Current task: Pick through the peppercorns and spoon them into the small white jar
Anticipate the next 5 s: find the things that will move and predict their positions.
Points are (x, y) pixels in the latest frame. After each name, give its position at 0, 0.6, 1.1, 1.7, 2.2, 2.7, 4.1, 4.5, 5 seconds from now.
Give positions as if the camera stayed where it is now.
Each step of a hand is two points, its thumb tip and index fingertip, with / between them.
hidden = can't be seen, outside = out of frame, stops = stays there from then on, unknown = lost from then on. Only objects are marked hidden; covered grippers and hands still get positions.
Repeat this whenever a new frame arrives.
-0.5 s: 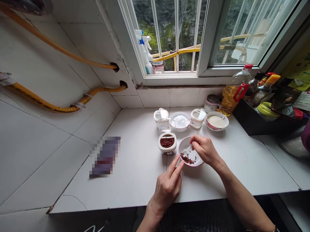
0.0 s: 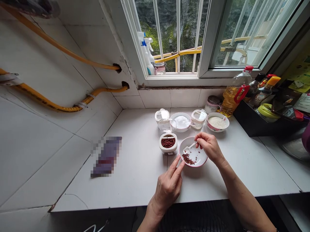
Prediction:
small white plastic spoon: (190, 146) (175, 140) (189, 152) (189, 149) (188, 151) (189, 150) (187, 152) (190, 148) (185, 137)
right hand: (197, 140)/(194, 142) (187, 141)/(182, 142) (194, 145)/(190, 148) (195, 142)/(192, 145) (194, 145)/(190, 149) (195, 145)/(192, 146) (193, 147)/(189, 151) (197, 142)/(194, 145) (193, 134)/(190, 135)

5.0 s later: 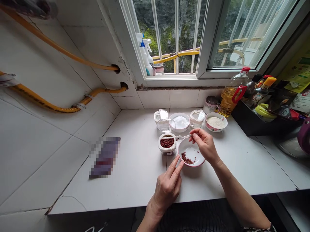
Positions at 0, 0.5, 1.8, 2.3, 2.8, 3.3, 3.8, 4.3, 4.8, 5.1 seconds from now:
small white plastic spoon: (184, 137) (187, 138) (193, 148) (192, 148) (192, 147) (189, 149) (190, 146) (186, 138) (177, 137) (190, 145)
right hand: (192, 134)/(189, 135) (193, 136)/(188, 136) (195, 140)/(196, 147) (196, 139)/(197, 147) (195, 140)/(195, 147) (192, 141)/(191, 147) (195, 137)/(195, 141) (193, 130)/(193, 133) (187, 137)/(183, 138) (193, 139)/(192, 144)

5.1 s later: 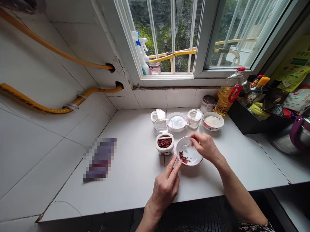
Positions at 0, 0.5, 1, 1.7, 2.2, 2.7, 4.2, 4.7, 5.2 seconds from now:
small white plastic spoon: (188, 144) (187, 147) (187, 147) (187, 140) (177, 135) (185, 149) (185, 149) (187, 146) (175, 135)
right hand: (190, 138)/(190, 143) (191, 138)/(190, 142) (192, 137)/(191, 141) (192, 130)/(193, 134) (186, 135)/(182, 136) (188, 142)/(187, 148) (189, 141)/(188, 147) (191, 135)/(192, 139) (184, 132)/(183, 133)

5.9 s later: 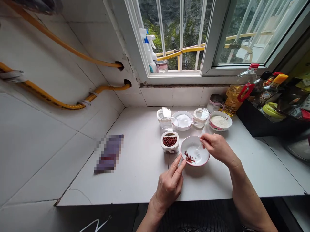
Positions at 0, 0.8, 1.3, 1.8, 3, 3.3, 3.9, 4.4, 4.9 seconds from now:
small white plastic spoon: (199, 147) (192, 150) (192, 150) (193, 146) (177, 136) (198, 141) (190, 151) (192, 151) (193, 147)
right hand: (200, 140)/(200, 145) (196, 142)/(195, 149) (196, 142)/(195, 148) (197, 137)/(196, 144) (187, 136)/(183, 137) (201, 135)/(200, 139) (193, 141)/(192, 145) (194, 143)/(193, 149) (197, 137)/(197, 143)

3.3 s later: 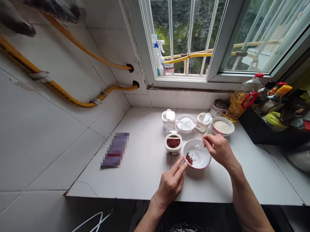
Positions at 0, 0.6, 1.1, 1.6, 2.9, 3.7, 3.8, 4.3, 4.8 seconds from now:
small white plastic spoon: (200, 145) (192, 153) (193, 154) (195, 150) (194, 155) (196, 150) (196, 150) (192, 151) (195, 149)
right hand: (203, 139)/(202, 143) (195, 145)/(194, 148) (196, 147)/(195, 152) (200, 141)/(199, 147) (197, 147)/(196, 153) (201, 141)/(199, 146) (200, 141)/(199, 146) (195, 146)/(194, 152) (199, 140)/(199, 145)

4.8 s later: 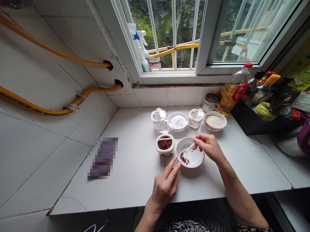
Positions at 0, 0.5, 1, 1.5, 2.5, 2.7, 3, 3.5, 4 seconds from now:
small white plastic spoon: (188, 148) (184, 139) (185, 138) (185, 153) (186, 152) (187, 150) (186, 143) (181, 137) (186, 154)
right hand: (192, 139)/(193, 143) (192, 131)/(192, 134) (193, 135)/(190, 138) (188, 144)/(186, 149) (189, 143)/(189, 148) (192, 139)/(192, 143) (193, 133)/(192, 137) (191, 137)/(187, 138) (188, 145)/(188, 150)

